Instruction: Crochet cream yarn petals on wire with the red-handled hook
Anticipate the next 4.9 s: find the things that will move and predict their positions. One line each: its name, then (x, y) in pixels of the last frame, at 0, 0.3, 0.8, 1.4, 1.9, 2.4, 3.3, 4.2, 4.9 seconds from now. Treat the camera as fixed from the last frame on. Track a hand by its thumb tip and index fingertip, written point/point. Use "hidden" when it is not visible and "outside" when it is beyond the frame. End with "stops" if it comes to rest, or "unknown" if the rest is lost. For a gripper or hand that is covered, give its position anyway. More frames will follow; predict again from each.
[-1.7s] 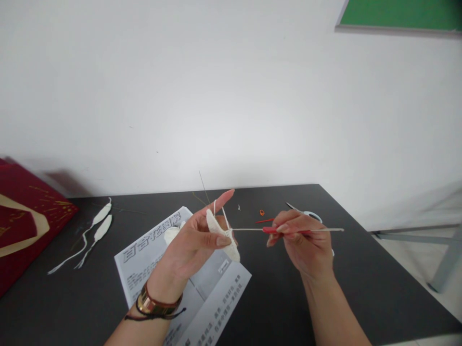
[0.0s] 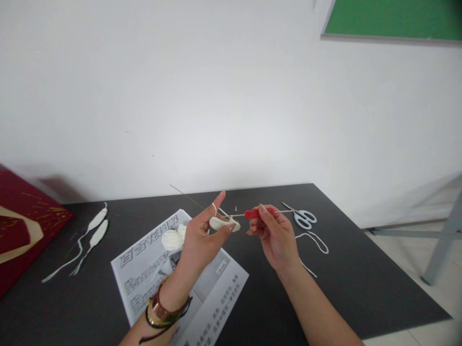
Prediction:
red-handled crochet hook: (257, 213) (259, 228) (249, 215) (268, 219) (277, 220) (276, 229) (251, 239) (251, 244) (286, 228)
cream crocheted petal on wire: (224, 225) (224, 222) (229, 226) (233, 236) (231, 237) (226, 230) (226, 221) (225, 220) (228, 230)
left hand: (235, 224)/(221, 193) (234, 219)/(217, 193) (235, 224)/(230, 199) (243, 238)/(237, 208) (243, 240)/(237, 209) (237, 231)/(229, 205) (231, 218)/(215, 193) (230, 219)/(225, 198) (233, 234)/(233, 215)
right hand: (262, 207)/(257, 211) (251, 226)/(247, 220) (257, 212)/(252, 212) (272, 210)/(268, 219) (281, 213)/(276, 219) (269, 228)/(264, 230) (248, 241)/(241, 234) (250, 249)/(239, 239) (283, 228)/(278, 228)

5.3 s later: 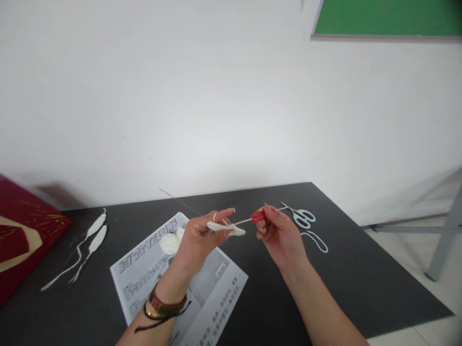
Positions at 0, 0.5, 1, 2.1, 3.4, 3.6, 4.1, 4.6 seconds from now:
red-handled crochet hook: (261, 215) (252, 218) (250, 228) (251, 216) (259, 227) (261, 224) (265, 225) (249, 216)
cream crocheted petal on wire: (226, 228) (222, 224) (231, 258) (225, 225) (215, 223) (213, 223) (213, 233) (220, 224)
left hand: (232, 230)/(231, 212) (215, 229)/(228, 216) (221, 248)/(223, 251) (230, 221)/(215, 195) (221, 220)/(216, 194) (219, 221)/(215, 195) (219, 233)/(223, 204) (228, 225)/(231, 211)
right hand: (265, 206)/(261, 211) (256, 210)/(253, 215) (249, 215)/(250, 225) (255, 209)/(254, 212) (255, 225)/(252, 222) (262, 224)/(258, 222) (270, 224)/(265, 224) (255, 211)/(251, 211)

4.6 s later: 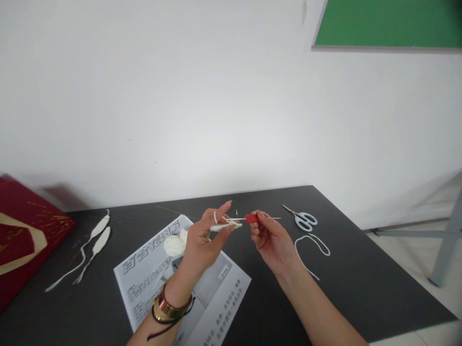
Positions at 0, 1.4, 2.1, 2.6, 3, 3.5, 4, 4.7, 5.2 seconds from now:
red-handled crochet hook: (253, 218) (267, 223) (255, 216) (250, 217) (249, 215) (244, 212) stops
cream crocheted petal on wire: (225, 226) (217, 231) (223, 228) (231, 230) stops
left hand: (233, 226)/(236, 213) (221, 232)/(227, 206) (232, 229)/(233, 209) (234, 219)/(238, 214) (231, 218)/(233, 215) (227, 217)/(227, 214) stops
right hand: (259, 213)/(254, 213) (270, 225)/(264, 224) (260, 210)/(255, 212) (257, 213)/(251, 215) (242, 222)/(237, 219) (244, 223)/(240, 235) (251, 219)/(237, 227) (244, 224)/(237, 232) (250, 224)/(237, 239)

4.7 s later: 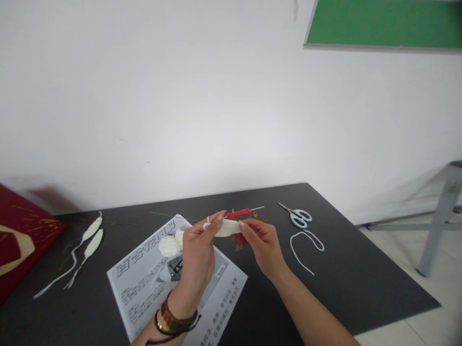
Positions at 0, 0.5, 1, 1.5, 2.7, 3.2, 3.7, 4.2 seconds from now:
red-handled crochet hook: (238, 213) (239, 213) (240, 214) (240, 214) (242, 216) (241, 216) (250, 221) (255, 215)
cream crocheted petal on wire: (224, 227) (226, 228) (224, 229) (225, 229) (227, 230) (227, 231) (235, 235) (227, 227)
left hand: (223, 216)/(222, 212) (222, 217)/(221, 212) (223, 218)/(223, 213) (224, 218)/(224, 214) (227, 220)/(227, 216) (228, 221)/(227, 217) (235, 223)/(236, 214) (233, 230)/(232, 218)
right hand: (239, 223)/(232, 230) (245, 222)/(232, 238) (237, 226)/(229, 232) (236, 227)/(231, 237) (233, 227)/(230, 236) (232, 229)/(231, 236) (249, 213)/(246, 210) (253, 211)/(249, 213)

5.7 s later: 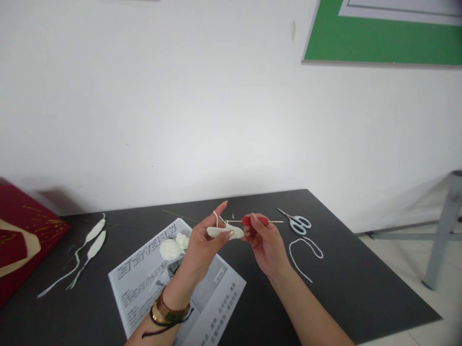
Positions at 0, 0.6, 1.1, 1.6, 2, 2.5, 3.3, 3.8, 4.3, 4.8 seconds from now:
red-handled crochet hook: (254, 221) (253, 229) (254, 228) (264, 231) (263, 235) (249, 257) (240, 252) (261, 239) (263, 224) (246, 222)
cream crocheted petal on wire: (225, 232) (223, 230) (224, 249) (221, 254) (219, 251) (217, 232) (216, 225) (218, 230) (223, 239) (226, 229)
left hand: (232, 230)/(224, 203) (228, 229)/(223, 205) (231, 251)/(235, 221) (228, 257)/(235, 226) (227, 256)/(235, 243) (222, 231)/(216, 208) (220, 225)/(215, 204) (223, 232)/(224, 232) (228, 240)/(232, 222) (233, 229)/(232, 211)
right hand: (253, 216)/(249, 218) (246, 228)/(244, 226) (255, 221)/(252, 228) (260, 228)/(258, 235) (256, 234)/(253, 241) (235, 251)/(227, 247) (235, 254)/(226, 244) (250, 240)/(245, 236) (260, 218)/(256, 225) (249, 216)/(245, 219)

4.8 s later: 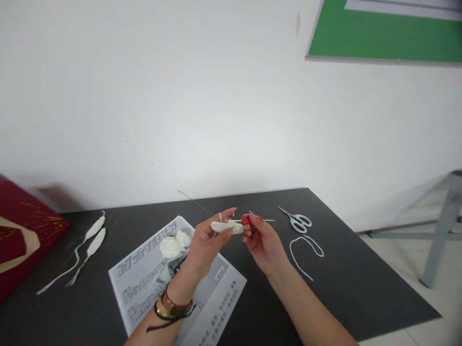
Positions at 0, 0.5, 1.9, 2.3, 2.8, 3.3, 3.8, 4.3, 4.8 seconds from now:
red-handled crochet hook: (248, 220) (247, 221) (245, 223) (247, 221) (254, 229) (256, 227) (265, 225) (267, 230) (264, 223)
cream crocheted petal on wire: (227, 227) (227, 225) (224, 227) (226, 226) (225, 226) (222, 225) (219, 233) (218, 243) (221, 245)
left hand: (235, 227)/(234, 209) (232, 225)/(226, 206) (231, 227)/(228, 230) (228, 228)/(221, 206) (229, 223)/(219, 200) (225, 221)/(219, 199) (223, 229)/(223, 204) (222, 241)/(230, 215) (227, 246)/(232, 222)
right hand: (252, 214)/(246, 217) (250, 215)/(246, 217) (248, 217)/(243, 220) (251, 215)/(245, 218) (247, 228)/(242, 223) (249, 227)/(246, 223) (260, 225)/(256, 224) (262, 232)/(259, 230) (264, 220)/(260, 224)

